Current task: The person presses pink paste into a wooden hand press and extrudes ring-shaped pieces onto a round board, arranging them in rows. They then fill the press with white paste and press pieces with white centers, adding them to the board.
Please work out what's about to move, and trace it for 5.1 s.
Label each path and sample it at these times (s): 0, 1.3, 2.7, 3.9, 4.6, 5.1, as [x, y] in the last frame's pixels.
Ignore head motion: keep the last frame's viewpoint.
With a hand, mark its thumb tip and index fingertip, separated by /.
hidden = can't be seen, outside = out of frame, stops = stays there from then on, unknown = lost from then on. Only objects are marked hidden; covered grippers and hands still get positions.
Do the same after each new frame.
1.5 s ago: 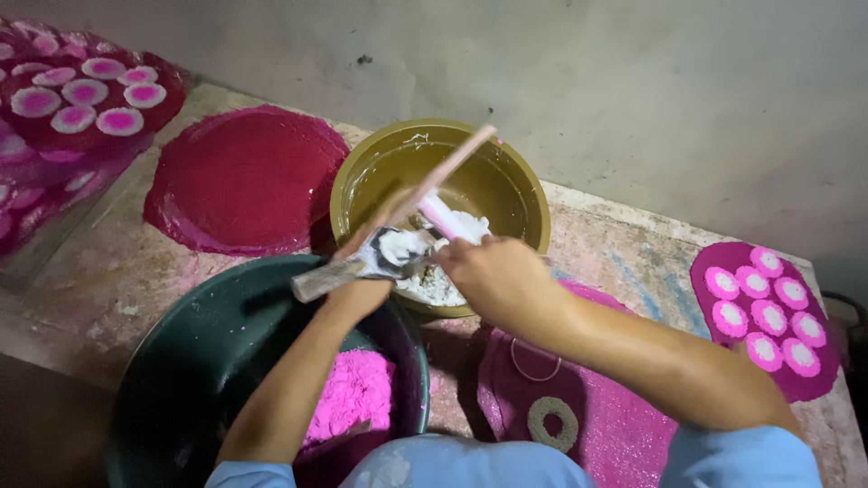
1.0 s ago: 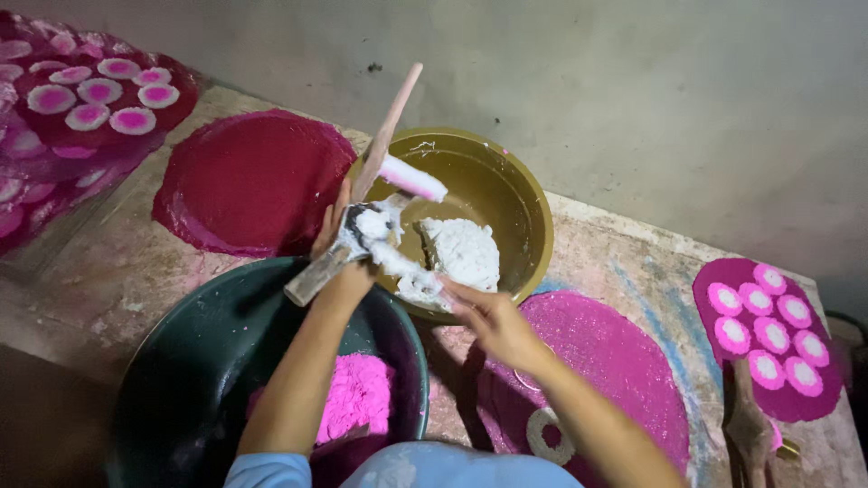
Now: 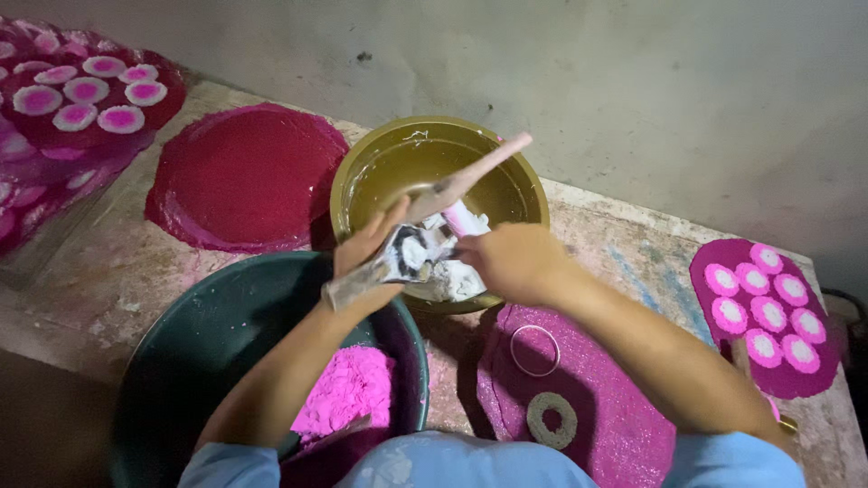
wooden hand press with brass nozzle and white paste: [418, 241] [508, 460] [777, 487] outside [590, 446] [596, 422]
wooden spatula stick: [452, 249] [458, 272] stops
round pink mesh board: [580, 396] [580, 396] [587, 415] [601, 419] stops
left hand: [411, 256]/[400, 200] [494, 460]/[475, 407] [529, 479]/[480, 420] [548, 413]/[572, 386] [484, 350]/[498, 349] [494, 323]/[515, 331]
right hand: [474, 267]/[469, 260] outside outside outside [644, 471]/outside [638, 460]/[631, 478]

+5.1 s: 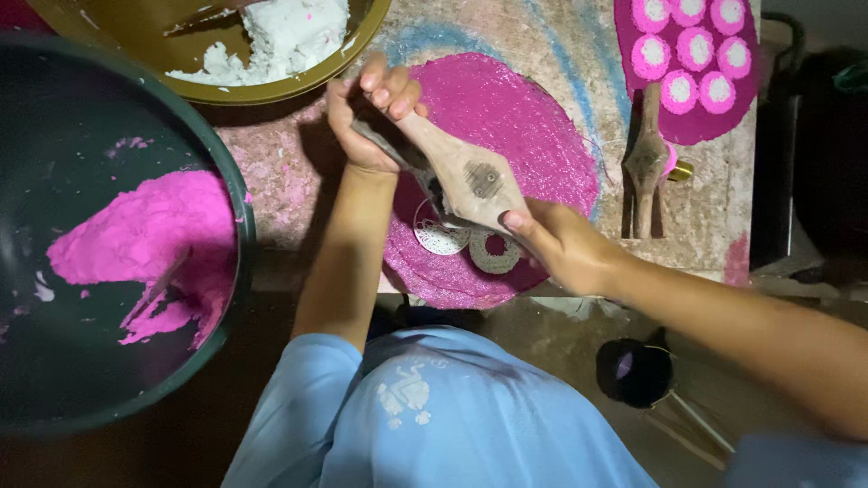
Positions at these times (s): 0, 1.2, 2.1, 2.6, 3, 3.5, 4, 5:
wooden hand press with brass nozzle and white paste: [468, 183] [651, 223] [632, 212] [476, 227] [448, 178] [465, 164] [474, 188] [551, 206]
thin plastic guide ring: [441, 226] [444, 223] [426, 197] [433, 210] stops
round pink mesh board: [479, 179] [479, 179] [483, 190] [488, 191] [488, 191] [488, 191] [488, 191] [490, 209]
left hand: [331, 83]/[365, 91] [442, 258]/[443, 167] [420, 232]/[422, 224] [347, 127]/[415, 105] [300, 98]/[333, 115] [343, 87]/[360, 105] [359, 117]/[384, 123] [500, 236]/[526, 135]
right hand: [507, 212]/[510, 233] [708, 295]/[613, 260] [683, 285]/[595, 237] [536, 237]/[516, 275] [484, 197]/[499, 228] [497, 187]/[513, 197] [519, 203]/[528, 225] [562, 290]/[563, 282]

